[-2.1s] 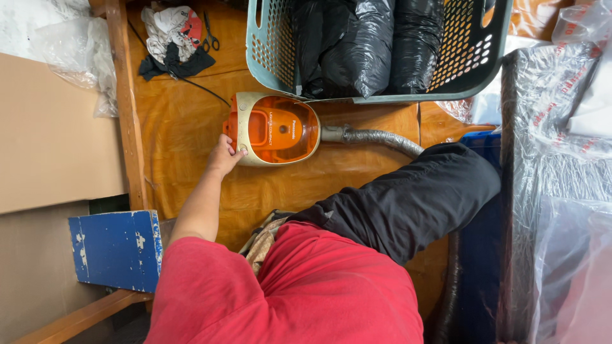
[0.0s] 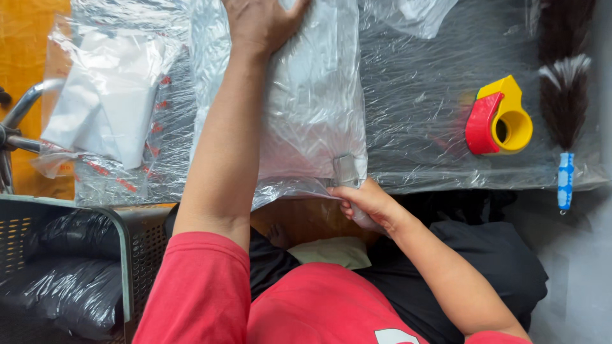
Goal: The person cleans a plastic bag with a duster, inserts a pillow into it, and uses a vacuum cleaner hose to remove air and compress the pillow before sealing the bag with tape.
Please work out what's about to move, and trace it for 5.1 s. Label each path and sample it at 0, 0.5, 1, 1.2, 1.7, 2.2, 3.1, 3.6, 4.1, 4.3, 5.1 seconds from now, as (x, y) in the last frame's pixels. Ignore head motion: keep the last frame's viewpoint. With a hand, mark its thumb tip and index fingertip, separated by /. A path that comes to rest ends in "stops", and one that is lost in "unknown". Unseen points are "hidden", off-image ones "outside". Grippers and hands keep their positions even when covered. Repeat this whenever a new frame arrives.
white pillow in clear plastic bag: (292, 91) (289, 94) (286, 90) (287, 89) (286, 88) (287, 86) (286, 81) (291, 84) (299, 84) (299, 85) (293, 79)
gray vacuum hose with nozzle: (360, 208) (359, 217) (361, 216) (361, 216) (361, 216) (361, 215) (354, 208) (360, 218) (355, 234) (355, 239) (360, 232)
right hand: (329, 193)/(341, 193) (327, 195)/(340, 198) (327, 194)/(339, 195) (327, 194)/(339, 195) (328, 193)/(339, 193) (328, 193)/(339, 194) (326, 195)/(339, 196) (333, 214)/(345, 212) stops

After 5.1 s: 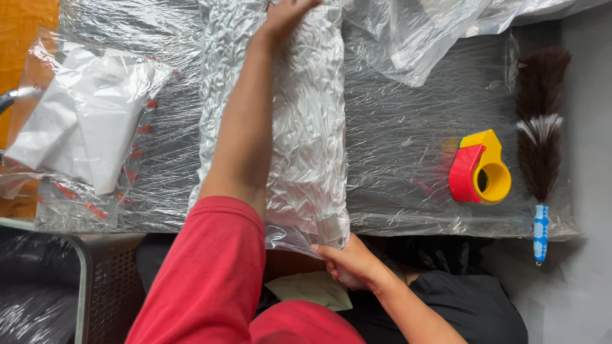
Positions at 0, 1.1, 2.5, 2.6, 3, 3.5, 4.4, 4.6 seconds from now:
white pillow in clear plastic bag: (282, 113) (283, 137) (275, 129) (277, 130) (280, 134) stops
left hand: (319, 11)/outside (334, 105)/(305, 62) (333, 105)/(305, 63) (333, 105)/(305, 62) (327, 102)/(305, 62) stops

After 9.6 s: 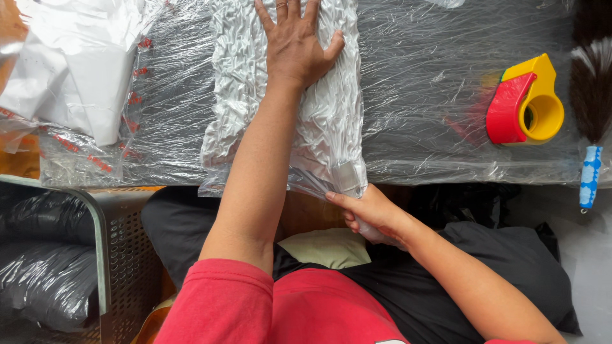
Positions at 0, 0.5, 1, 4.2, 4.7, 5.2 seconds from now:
white pillow in clear plastic bag: (287, 81) (291, 78) (291, 85) (306, 70) (308, 69) (296, 83)
left hand: (342, 32)/outside (290, 26)/outside (269, 33)/(228, 0) unknown
right hand: (328, 196)/(340, 200) (328, 195)/(338, 197) (328, 195)/(340, 199) (327, 201)/(353, 223) (327, 198)/(352, 220) (328, 195)/(340, 200)

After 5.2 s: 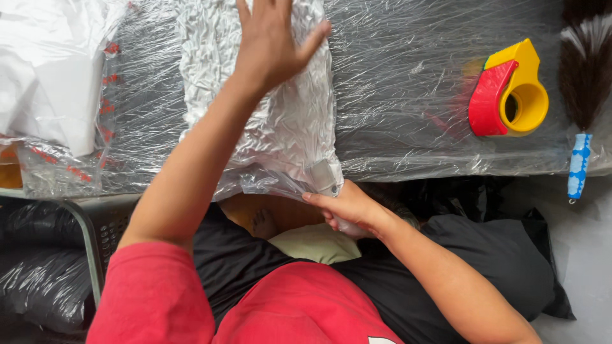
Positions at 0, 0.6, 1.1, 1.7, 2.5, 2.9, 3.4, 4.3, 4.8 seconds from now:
white pillow in clear plastic bag: (266, 84) (255, 90) (258, 88) (255, 83) (258, 83) (257, 83) (259, 88) stops

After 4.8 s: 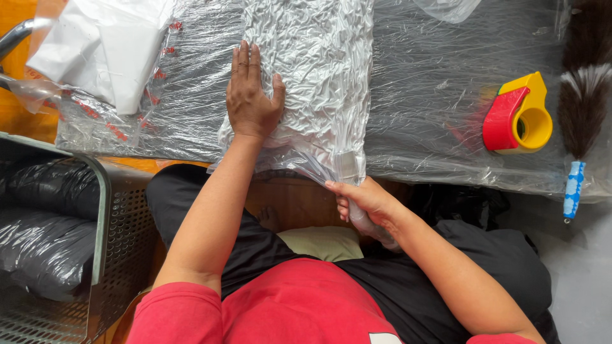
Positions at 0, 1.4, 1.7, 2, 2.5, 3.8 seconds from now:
white pillow in clear plastic bag: (306, 76) (293, 76) (294, 71) (291, 62) (285, 73) (289, 73)
gray vacuum hose with nozzle: (357, 207) (351, 214) (353, 209) (341, 203) (337, 210) (328, 209)
left hand: (276, 76)/(254, 45) (307, 175)/(318, 175) (295, 130)/(308, 132) (307, 144)/(308, 144) (336, 187)/(339, 185) (343, 209)/(337, 211)
right hand: (327, 186)/(338, 192) (320, 183)/(331, 194) (320, 166)/(333, 180) (311, 155)/(321, 170) (304, 174)/(308, 181) (310, 138)/(319, 145)

